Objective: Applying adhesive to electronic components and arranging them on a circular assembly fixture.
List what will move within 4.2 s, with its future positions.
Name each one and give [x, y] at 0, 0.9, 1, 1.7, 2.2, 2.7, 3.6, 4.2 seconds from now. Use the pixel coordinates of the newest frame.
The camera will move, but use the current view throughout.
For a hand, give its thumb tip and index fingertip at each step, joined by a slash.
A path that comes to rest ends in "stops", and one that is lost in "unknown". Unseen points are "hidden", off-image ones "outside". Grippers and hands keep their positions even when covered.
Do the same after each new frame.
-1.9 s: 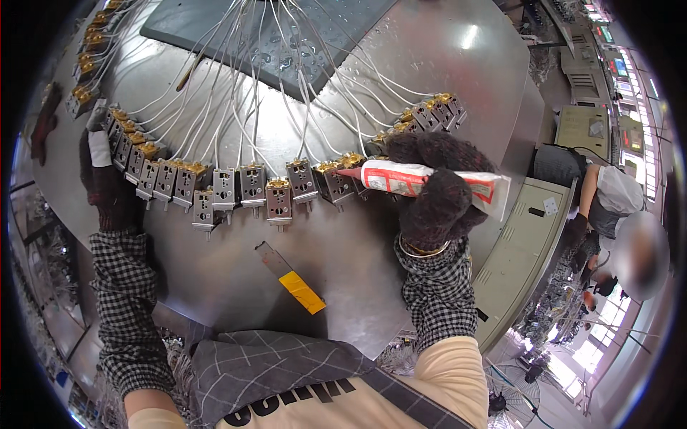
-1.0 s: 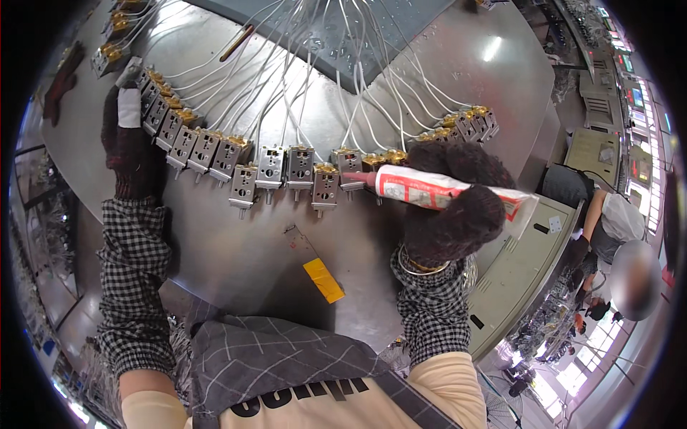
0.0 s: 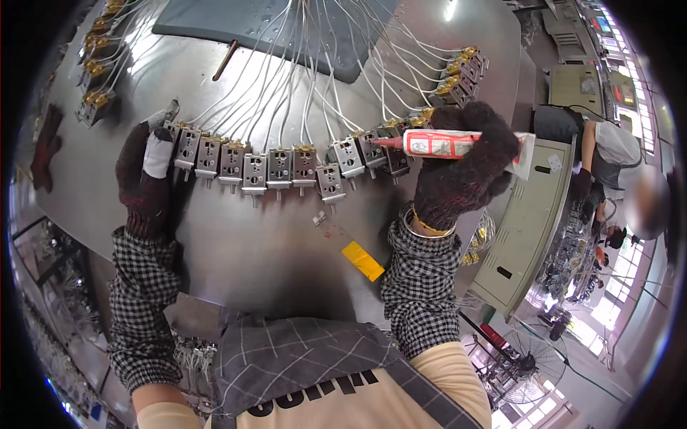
white and red adhesive tube: [451, 145] [443, 156] [439, 155] [415, 172] [396, 162] [394, 160] [401, 183] [395, 182]
bundle of metal components with white leads: [327, 134] [331, 137] [333, 137] [335, 137] [331, 135] [331, 133] [344, 140] [344, 143]
left hand: [151, 135]/[161, 112] [154, 141]/[156, 121] [160, 138]/[164, 119] [151, 139]/[160, 115] [165, 136]/[171, 108] [171, 130]/[179, 108] [230, 190]/[223, 109] [234, 188]/[231, 116]
right hand: [481, 133]/[471, 111] [510, 159]/[473, 123] [498, 155]/[461, 122] [432, 149]/[452, 137] [463, 152]/[421, 124] [471, 155]/[425, 111] [414, 138]/[459, 152] [416, 164]/[462, 157]

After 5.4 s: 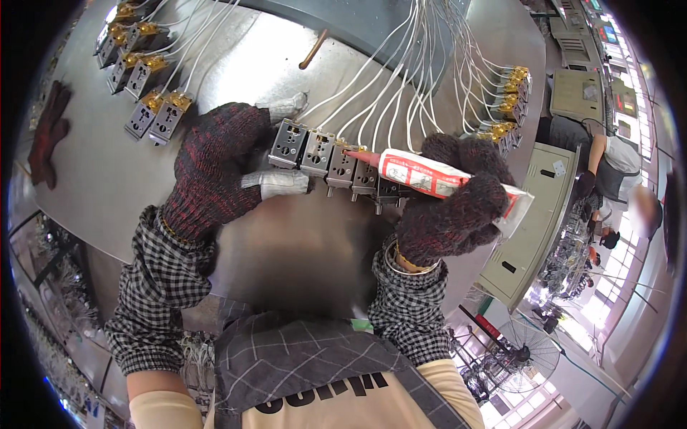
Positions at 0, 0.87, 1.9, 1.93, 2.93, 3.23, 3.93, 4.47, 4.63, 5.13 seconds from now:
white and red adhesive tube: [436, 178] [429, 167] [294, 175] [253, 210] [37, 182] stops
bundle of metal components with white leads: [403, 131] [394, 112] [428, 160] [428, 160] [367, 127] [416, 164] [460, 187] [470, 172] [501, 214] [518, 205]
bundle of metal components with white leads: [145, 62] [145, 62] [145, 62] [145, 62] outside outside [196, 61] [223, 77] [215, 65] [96, 167]
left hand: [296, 185]/[295, 99] [302, 184]/[300, 99] [224, 221]/[216, 135] [197, 229]/[213, 154] outside outside outside outside outside unknown
right hand: [512, 184]/[454, 149] [506, 175]/[463, 136] [279, 247]/[266, 204] [258, 272]/[229, 236] outside [430, 3]/outside [474, 29]/[480, 13] [478, 6]/outside [522, 62]/[529, 38] [579, 89]/[590, 70]

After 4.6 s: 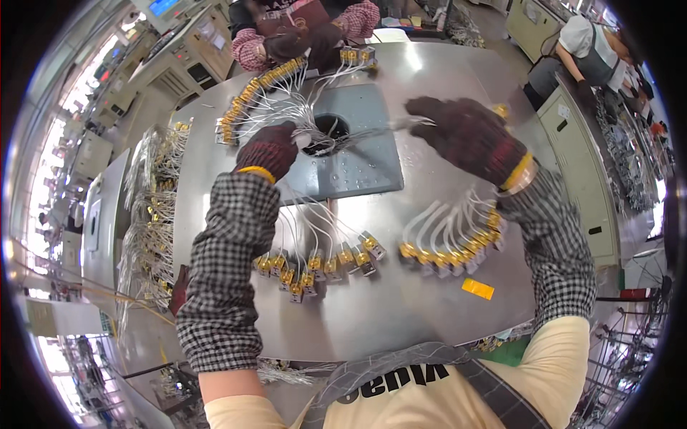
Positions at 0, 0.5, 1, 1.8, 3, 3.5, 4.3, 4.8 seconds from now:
blade with yellow taped handle: [468, 285] [468, 285] [468, 285] [468, 285] [495, 258] [479, 235] [461, 242] [448, 261]
bundle of metal components with white leads: [464, 220] [484, 201] [552, 186] [565, 285] [559, 263] stops
bundle of metal components with white leads: [301, 236] [283, 282] [296, 271] [307, 227] [314, 252] [306, 248] [303, 244] [300, 243]
left hand: [293, 144]/[291, 131] [235, 211]/[228, 168] [252, 180]/[256, 150] [273, 140]/[263, 130] [431, 222]/[408, 183] [432, 207]/[406, 196] [434, 192]/[422, 189] [438, 194]/[419, 188]
right hand: [419, 130]/[409, 114] [462, 92]/[454, 70] [623, 139]/[627, 117] [590, 238]/[595, 226] [482, 268]/[484, 257] [469, 244]/[467, 222] [457, 247]/[460, 236] [448, 260]/[449, 245]

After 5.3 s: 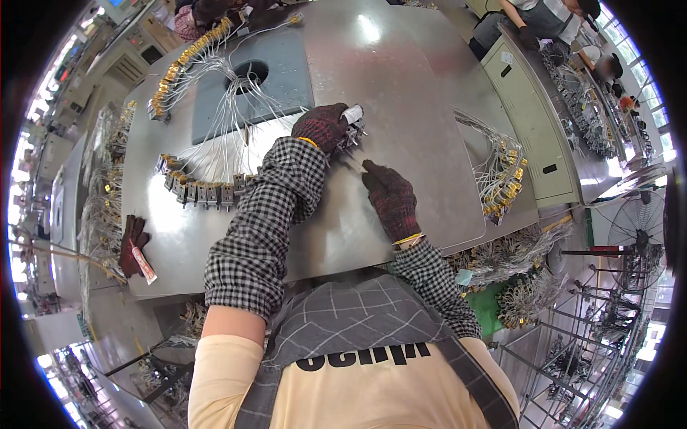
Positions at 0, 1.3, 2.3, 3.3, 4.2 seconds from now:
blade with yellow taped handle: [359, 168] [368, 150] [352, 174] [382, 151] [362, 164]
bundle of metal components with white leads: [228, 166] [237, 160] [240, 159] [258, 149] [259, 142]
left hand: [355, 113]/[346, 117] [341, 125]/[332, 130] [335, 127]/[330, 125] [357, 138]/[331, 132] [353, 122]/[337, 125]
right hand: [363, 180]/[364, 167] [376, 170]/[376, 152] [360, 186]/[363, 171] [387, 171]/[390, 156] [372, 179]/[372, 165]

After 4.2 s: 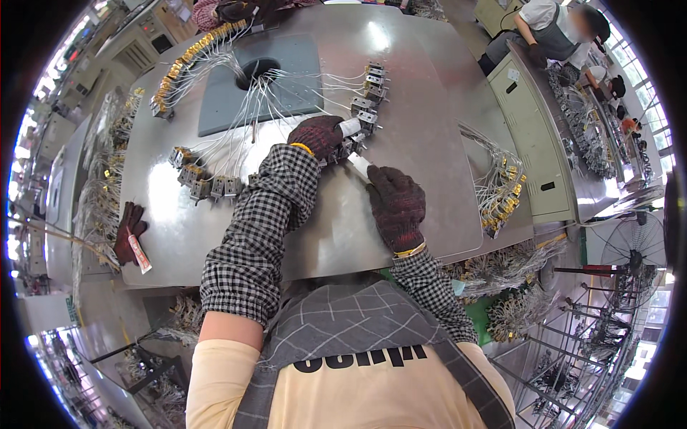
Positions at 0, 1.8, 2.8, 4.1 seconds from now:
blade with yellow taped handle: [364, 169] [364, 191] [376, 154] [361, 176]
bundle of metal components with white leads: [263, 139] [294, 126] [282, 120] [282, 132]
left hand: [358, 126]/[342, 128] [313, 142]/[297, 118] [346, 121]/[333, 132] [349, 123]/[337, 128]
right hand: [373, 184]/[374, 171] [361, 206]/[362, 192] [378, 169]/[381, 148] [365, 185]/[367, 170]

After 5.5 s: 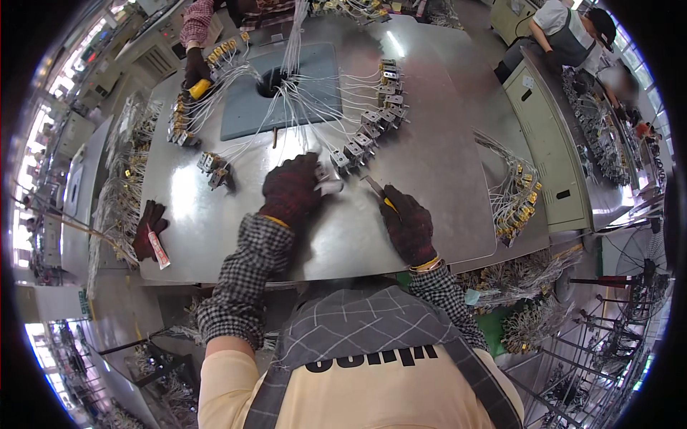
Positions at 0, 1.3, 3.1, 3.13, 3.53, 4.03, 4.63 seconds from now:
blade with yellow taped handle: [382, 195] [387, 184] [380, 187] [377, 186] [377, 198] [374, 194] [352, 219]
bundle of metal components with white leads: [327, 134] [346, 124] [359, 126] stops
left hand: [338, 186]/[315, 152] [361, 146]/[358, 141] [352, 151]/[346, 156] [352, 152]/[346, 156] [352, 158]/[345, 154] [354, 151]/[348, 155] [354, 152]/[345, 153]
right hand: [384, 207]/[385, 189] [387, 203]/[389, 191] [389, 202]/[389, 189] [389, 202]/[388, 191] [384, 208]/[384, 194] [373, 217]/[377, 199] [363, 228]/[364, 208]

